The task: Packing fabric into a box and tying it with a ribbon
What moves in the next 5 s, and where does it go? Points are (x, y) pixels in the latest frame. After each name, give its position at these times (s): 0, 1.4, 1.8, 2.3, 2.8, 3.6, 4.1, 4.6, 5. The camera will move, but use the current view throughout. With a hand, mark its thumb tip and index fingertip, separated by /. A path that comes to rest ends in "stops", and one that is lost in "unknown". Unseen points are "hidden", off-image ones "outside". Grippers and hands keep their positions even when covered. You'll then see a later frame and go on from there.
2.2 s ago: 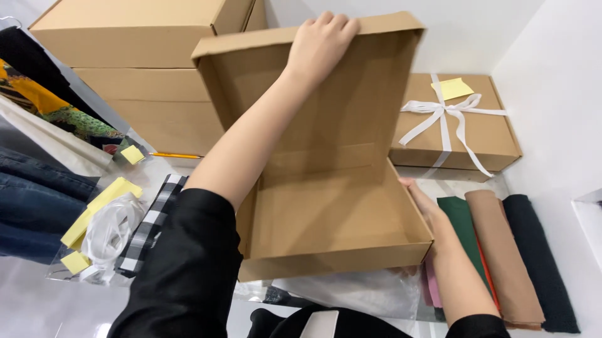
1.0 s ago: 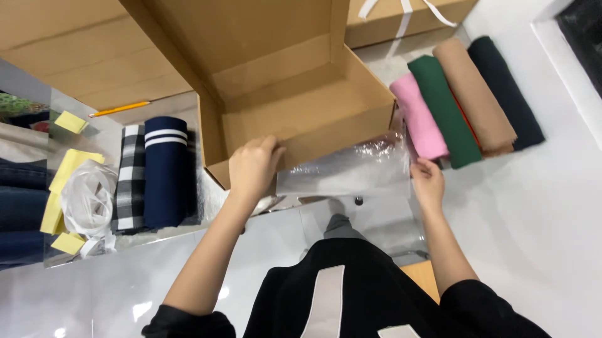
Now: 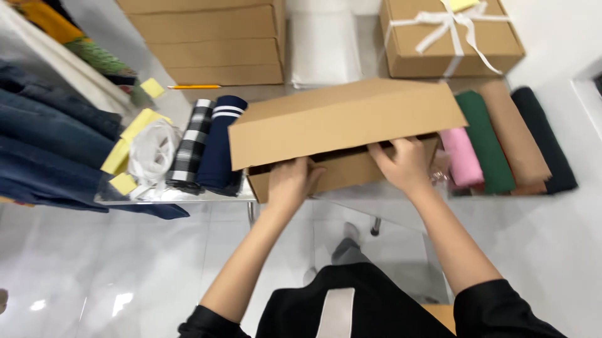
brown cardboard mailer box: (343, 131) (345, 106) (352, 103) (351, 101) (344, 100) (336, 107) (332, 114) (304, 115) (304, 115)
brown fabric roll in clear plastic bag: (381, 195) (392, 190) (393, 185) (388, 182) (392, 181) (427, 186) (520, 176) (423, 150) (355, 166)
left hand: (323, 172)/(307, 159) (320, 156)/(319, 151) (317, 150)/(315, 147) (315, 148)/(312, 143) (308, 157)/(307, 152) (304, 166)/(303, 163) (314, 193)/(314, 193) (292, 159)/(317, 167) (286, 156)/(295, 152)
right hand: (370, 142)/(374, 131) (437, 201)/(445, 207) (445, 161)/(451, 182) (446, 149)/(429, 172) (444, 143)/(426, 162) (483, 161)/(487, 169) outside (521, 142)/(503, 137) (424, 135)/(411, 130)

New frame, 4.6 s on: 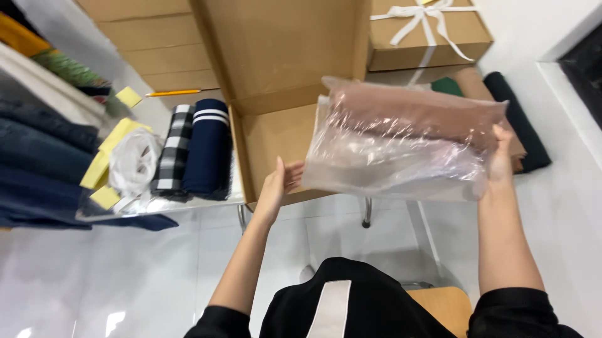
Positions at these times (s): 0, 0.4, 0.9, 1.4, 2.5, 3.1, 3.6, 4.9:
brown cardboard mailer box: (287, 117) (287, 117) (287, 117) (287, 117) (283, 57) (310, 136) (307, 154) (343, 62)
brown fabric roll in clear plastic bag: (406, 139) (342, 160) (323, 144) (315, 142) (304, 126) hidden hidden hidden
left hand: (279, 158)/(304, 164) (273, 155)/(281, 150) (269, 129)/(266, 138) (273, 137)/(260, 145) (229, 135)/(224, 125) (251, 196)/(233, 162) (266, 234)/(250, 199) (223, 105)/(234, 91)
right hand: (497, 124)/(480, 121) (406, 124)/(393, 120) (362, 105)/(362, 110) (343, 114)/(355, 107) (385, 75)/(385, 63) (410, 164)/(431, 143) (397, 196)/(398, 165) (474, 63)/(438, 55)

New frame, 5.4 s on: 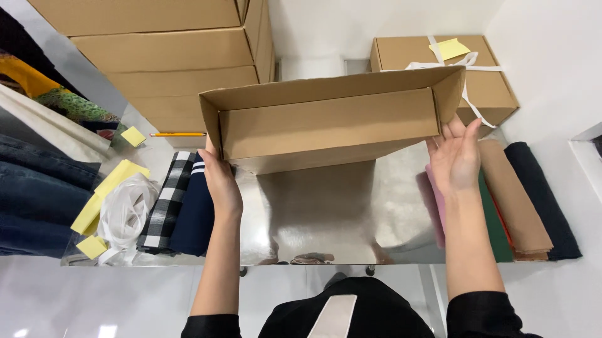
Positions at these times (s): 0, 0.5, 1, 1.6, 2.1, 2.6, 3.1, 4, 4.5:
brown cardboard mailer box: (329, 130) (309, 99) (287, 80) (306, 86) (317, 109) (315, 190) (305, 223) hidden hidden
left hand: (200, 149)/(215, 120) (200, 141)/(207, 111) (200, 113)/(206, 84) (213, 114)/(208, 89) (228, 143)/(234, 129) (243, 227)/(237, 212) (261, 248)/(245, 234) (161, 251)/(159, 245) (144, 220)/(143, 218)
right hand: (481, 120)/(441, 99) (476, 110)/(456, 86) (478, 76)/(457, 45) (478, 80)/(455, 50) (430, 114)/(433, 104) (418, 201)/(418, 194) (394, 226)/(406, 213) (189, 237)/(185, 221) (181, 219)/(179, 209)

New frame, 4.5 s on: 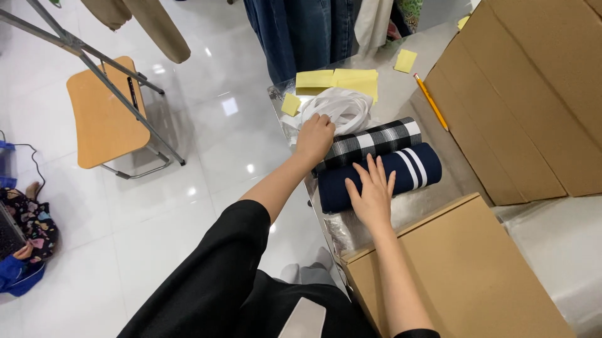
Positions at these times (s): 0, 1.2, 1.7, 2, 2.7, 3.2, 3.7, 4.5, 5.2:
long white ribbon: (334, 111) (108, 210) outside outside (72, 291) (164, 227) (213, 226) (214, 289) (150, 308)
left hand: (328, 131)/(329, 130) (59, 190)/(72, 188) outside outside (71, 306)/(76, 295) (141, 242)/(151, 240) (189, 200)/(199, 203) (200, 227)/(214, 232) (160, 294)/(152, 284)
right hand: (348, 177)/(355, 166) (169, 220)/(176, 185) (31, 332)/(36, 324) (30, 307)/(34, 303) (76, 267)/(72, 262) (204, 201)/(196, 196) (245, 233)/(234, 220) outside (170, 314)/(176, 324)

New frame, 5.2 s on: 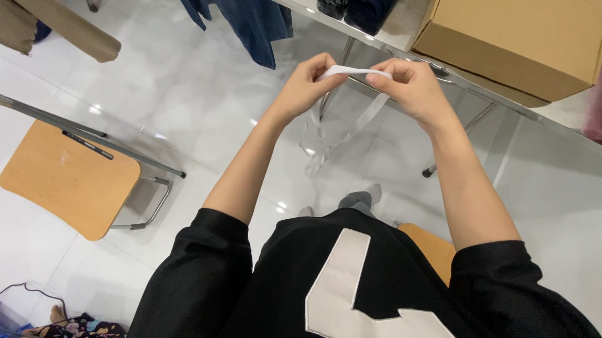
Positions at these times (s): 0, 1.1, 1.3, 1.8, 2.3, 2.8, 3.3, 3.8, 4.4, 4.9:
long white ribbon: (356, 71) (345, 77) (355, 86) (308, 63) (313, 30) (310, 17) (333, 78) (318, 127) (362, 130) (469, 98)
left hand: (345, 77)/(330, 81) (265, 78)/(253, 92) (277, 90)/(273, 103) (304, 51)/(322, 33) (266, 31)/(281, 11) (185, 22)/(211, 13) (244, 87)/(254, 88) (324, 99)/(332, 120) (332, 122)/(325, 125) (407, 68)/(391, 73)
right hand: (368, 76)/(375, 87) (435, 48)/(446, 71) (445, 45)/(453, 71) (350, 49)/(334, 73) (342, 55)/(344, 76) (432, 38)/(427, 56) (377, 68)/(376, 76) (319, 131)/(322, 136) (393, 139)/(397, 148) (543, 124)/(548, 138)

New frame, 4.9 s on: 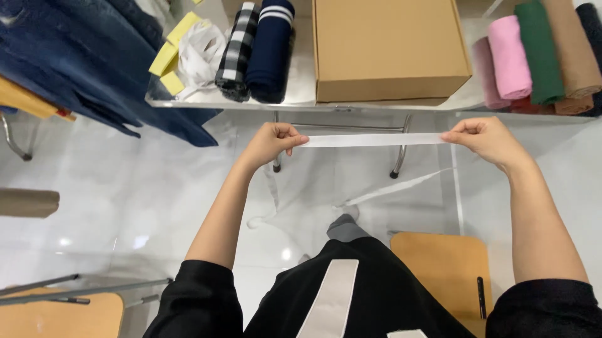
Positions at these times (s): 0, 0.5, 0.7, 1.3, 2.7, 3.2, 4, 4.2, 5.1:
brown cardboard mailer box: (388, 47) (388, 47) (388, 47) (388, 47) (371, 49) (373, 51) outside outside outside
long white ribbon: (372, 140) (408, 64) (394, 54) (381, 39) (372, 45) (372, 42) (470, 45) (465, 31) (378, 33)
left hand: (308, 138)/(298, 147) (333, 66)/(326, 75) (320, 54)/(320, 56) (310, 33)/(309, 37) (296, 43)/(298, 46) (296, 38)/(301, 44) outside/(300, 1) outside (385, 22)/(381, 24)
right hand: (441, 135)/(450, 145) (496, 55)/(494, 61) (475, 47)/(477, 48) (457, 37)/(457, 41) (445, 49)/(442, 51) (443, 53)/(439, 53) (478, 18)/(469, 20) (478, 7)/(470, 14) (376, 41)/(371, 42)

